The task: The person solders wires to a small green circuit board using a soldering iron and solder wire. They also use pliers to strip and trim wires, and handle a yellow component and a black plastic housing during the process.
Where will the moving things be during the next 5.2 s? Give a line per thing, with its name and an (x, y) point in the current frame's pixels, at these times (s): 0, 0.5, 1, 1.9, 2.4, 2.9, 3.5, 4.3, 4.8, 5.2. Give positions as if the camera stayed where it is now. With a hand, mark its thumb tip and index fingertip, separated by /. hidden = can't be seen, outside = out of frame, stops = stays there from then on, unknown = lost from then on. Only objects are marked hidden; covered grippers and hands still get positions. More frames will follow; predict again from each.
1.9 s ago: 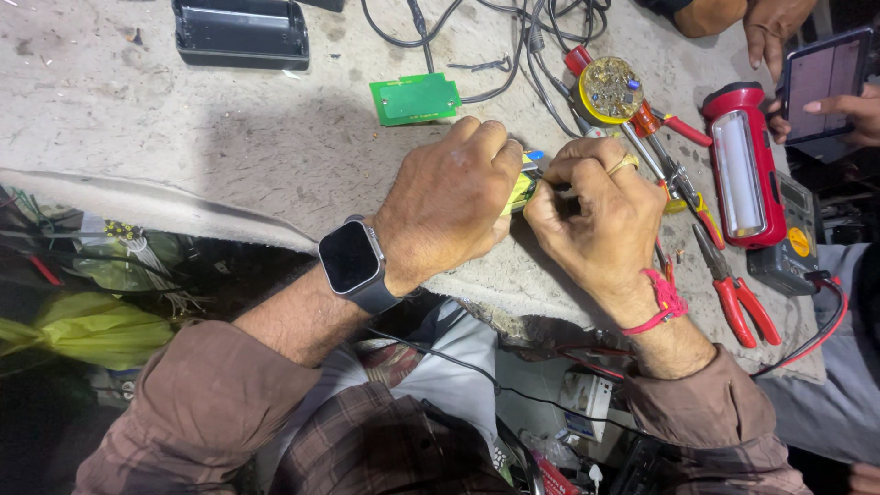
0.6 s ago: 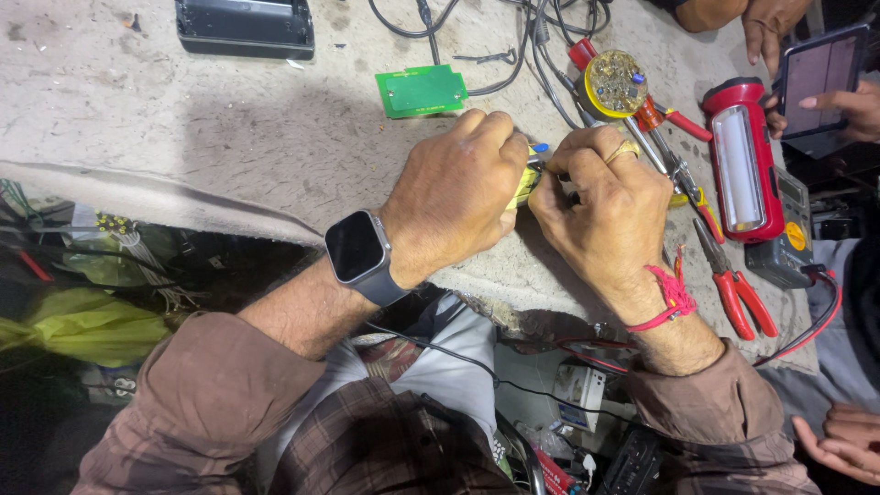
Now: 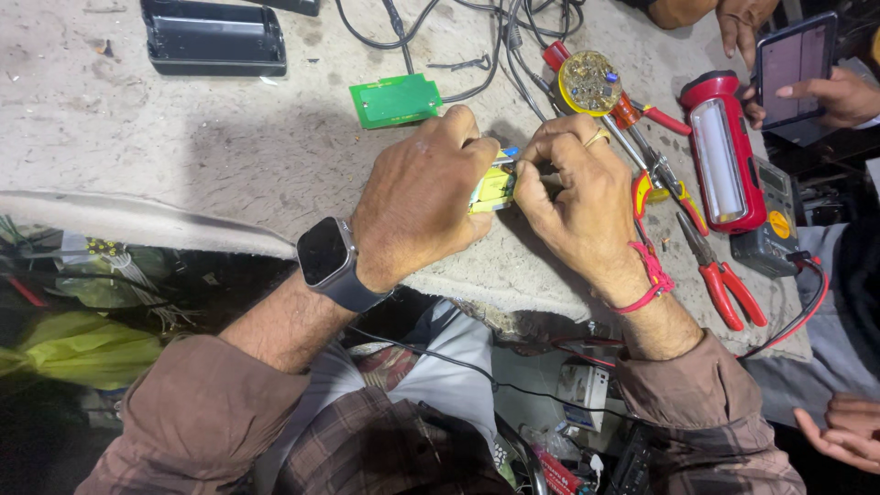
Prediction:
green circuit board with yellow-taped components: (492, 186) (495, 186) (491, 183) (502, 193) (511, 193) (488, 179) (466, 167) (439, 145) (439, 142) (434, 115)
black power cable: (521, 85) (521, 80) (528, 89) (561, 122) (582, 163) (568, 166) (544, 143) (496, 152) (476, 154) (469, 115)
small black solder wire spool: hidden hidden hidden hidden hidden (568, 222) (535, 195) (589, 160) stops
left hand: (482, 214)/(489, 157) (481, 213)/(488, 162) (486, 219)/(511, 156) (522, 219)/(522, 186) (517, 204)/(535, 162) (513, 230)/(480, 244) (485, 228)/(462, 218) (428, 187)/(418, 168) (420, 185)/(405, 156) (413, 167)/(399, 151)
right hand: (523, 168)/(534, 160) (524, 181)/(523, 168) (517, 188)/(544, 161) (551, 212)/(575, 180) (553, 258)/(559, 242) (526, 267)/(543, 252) (516, 202)/(524, 178) (774, 179)/(769, 164) outside unknown

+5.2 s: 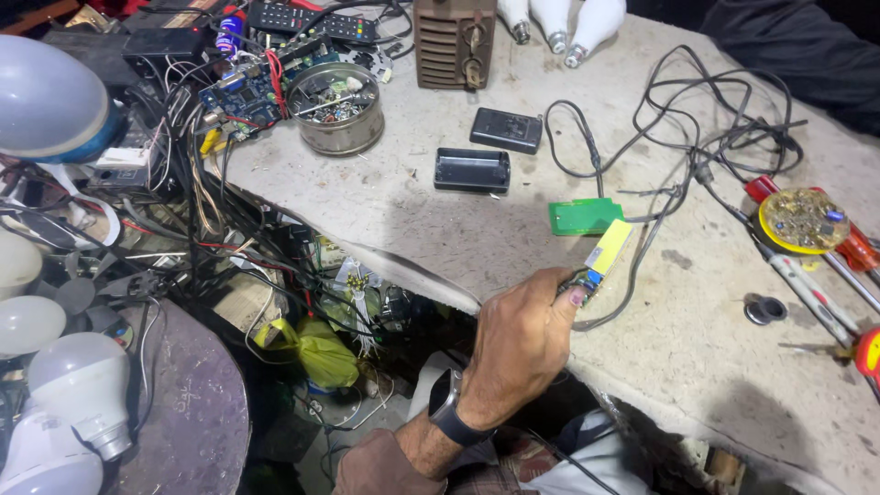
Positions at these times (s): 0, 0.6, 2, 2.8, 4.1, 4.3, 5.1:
green circuit board with yellow-taped components: (605, 254) (612, 268) (704, 320) (674, 286) (649, 271) (645, 270) (642, 270)
black power cable: (638, 258) (646, 259) (595, 261) (564, 257) (540, 242) (538, 240) (541, 233)
left hand: (579, 292)/(570, 277) (584, 304)/(578, 287) (616, 386)/(599, 327) (650, 344)/(645, 311) (624, 331)/(628, 319) (619, 327)/(626, 311) (626, 323)/(631, 306)

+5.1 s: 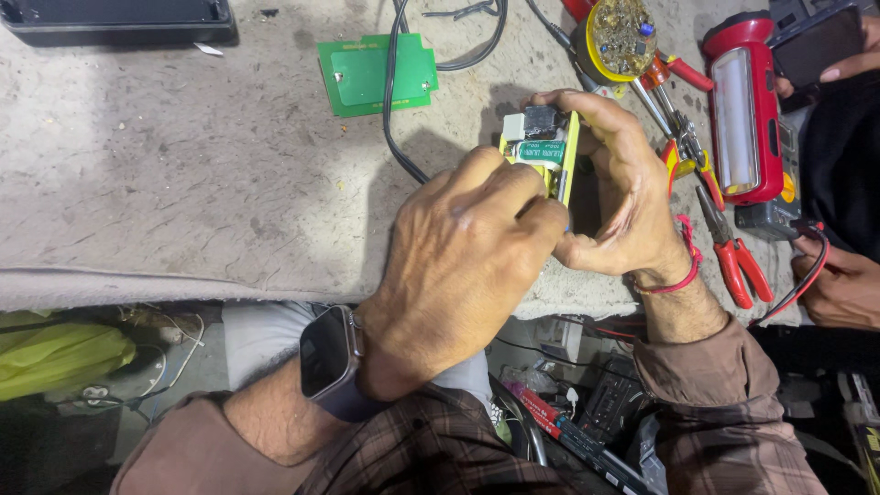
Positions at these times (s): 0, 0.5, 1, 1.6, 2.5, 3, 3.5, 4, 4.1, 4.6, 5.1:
green circuit board with yellow-taped components: (539, 157) (537, 158) (533, 156) (536, 161) (586, 197) (610, 218) (609, 237) (595, 235) (594, 232) (593, 222) (593, 218)
black power cable: (388, 121) (387, 126) (388, 128) (390, 134) (466, 135) (556, 149) (586, 180) (588, 172) (581, 172) (578, 155) (577, 149)
soldering iron with grey-blue handle: hidden hidden hidden hidden hidden hidden hidden (637, 387) (630, 376) (604, 348) (610, 344)
left hand: (540, 243)/(543, 219) (555, 238)/(598, 187) (552, 237)/(571, 211) (561, 244)/(586, 205) (551, 272)/(608, 246) (545, 259)/(612, 252) (558, 264)/(616, 265) (554, 264)/(596, 258) (552, 264)/(594, 257) (547, 253)/(597, 247) (546, 248)/(598, 247)
right hand: (548, 234)/(569, 107) (537, 241)/(567, 108) (536, 245)/(563, 104) (537, 235)/(569, 98) (537, 261)/(655, 85) (672, 378)/(654, 368) (618, 403)/(612, 404) (636, 402)/(649, 382) (630, 387)/(641, 369) (620, 359)/(605, 346) (631, 358)/(606, 343)

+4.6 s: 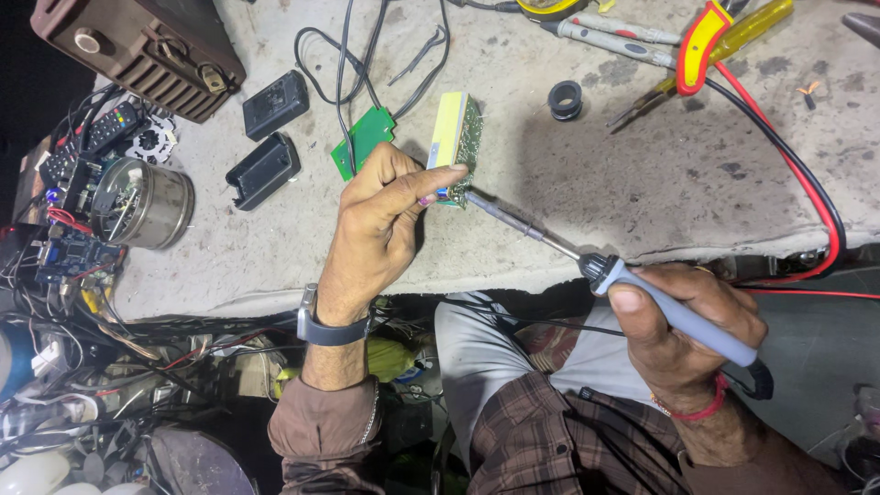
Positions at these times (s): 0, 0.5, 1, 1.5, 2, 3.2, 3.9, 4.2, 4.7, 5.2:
green circuit board with yellow-taped components: (455, 147) (453, 144) (452, 143) (450, 144) (449, 144) (442, 149) (432, 158) (421, 159) (334, 166) (290, 155)
black power cable: (340, 117) (337, 113) (335, 115) (334, 115) (333, 116) (321, 115) (308, 144) (293, 148) (259, 175) (249, 184)
soldering iron with grey-blue handle: (616, 278) (611, 271) (610, 271) (611, 271) (611, 267) (595, 268) (597, 265) (598, 263) (585, 244) (580, 235)
left hand: (431, 195)/(458, 169) (428, 191)/(457, 169) (427, 192)/(454, 170) (426, 191)/(454, 170) (430, 191)/(454, 168) (414, 181)/(380, 180) (399, 187)/(390, 186) (407, 201)/(398, 167) (365, 211)/(319, 141) (315, 188)/(289, 171)
right hand: (625, 286)/(642, 277) (623, 281)/(633, 273) (628, 283)/(628, 276) (628, 282)/(627, 273) (632, 281)/(619, 277) (622, 278)/(604, 287) (631, 273)/(609, 288) (635, 269)/(618, 279) (618, 254)/(604, 252) (613, 243)/(599, 246)

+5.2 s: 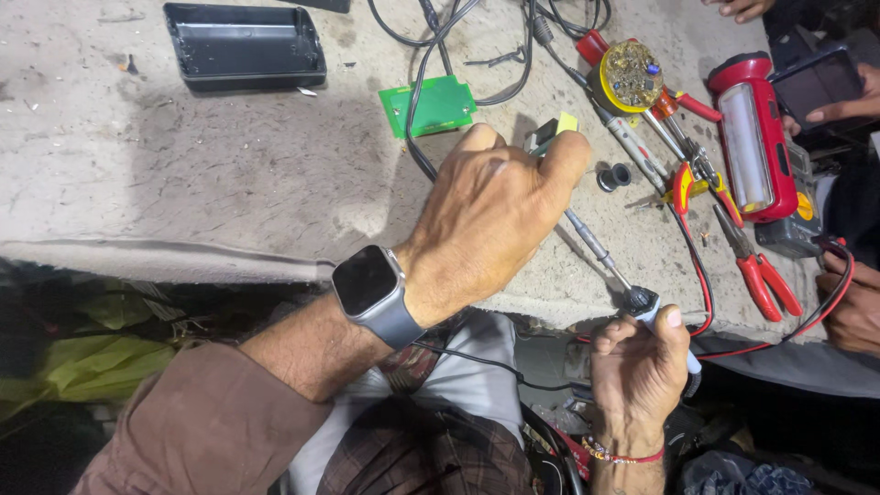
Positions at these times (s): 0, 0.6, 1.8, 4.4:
green circuit board with yellow-taped components: (553, 143) (557, 163) (620, 217) (561, 196)
black power cable: (408, 121) (409, 116) (502, 104) hidden
soldering iron with grey-blue handle: (638, 300) (623, 307) (634, 351) (761, 431)
left hand: (537, 184)/(560, 161) (536, 220)/(526, 223) (577, 242)/(617, 239) (522, 232)/(603, 73)
right hand: (678, 314)/(652, 312) (660, 323)/(631, 321) (665, 365)/(637, 376) outside

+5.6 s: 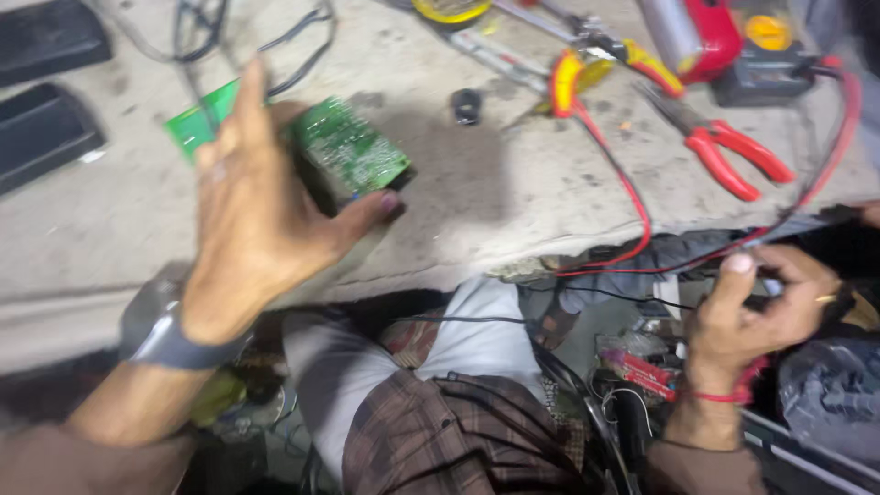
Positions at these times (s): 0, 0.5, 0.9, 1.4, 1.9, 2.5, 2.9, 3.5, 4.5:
green circuit board with yellow-taped components: (349, 151) (318, 149) (315, 173) (319, 196) (288, 185) (297, 205) (289, 177) (299, 177) (352, 185)
red-handled long-nose pliers: (708, 139) (767, 137) (545, 221) (488, 210) (501, 206) (464, 229) (462, 238) (510, 210) hidden
left hand: (388, 213)/(247, 61) (379, 219)/(208, 65) (370, 236)/(224, 113) (354, 230)/(244, 124) (300, 211)/(279, 179) (332, 225)/(214, 128) (348, 223)/(203, 102) (363, 223)/(195, 104) (376, 241)/(260, 98)
right hand: (741, 265)/(751, 266) (753, 152)/(745, 143) (558, 279)/(554, 213) (516, 266)/(514, 230) (531, 260)/(545, 237) (491, 283)/(499, 222) (494, 274)/(505, 219) (518, 259)/(539, 199) (425, 209)/(388, 193)

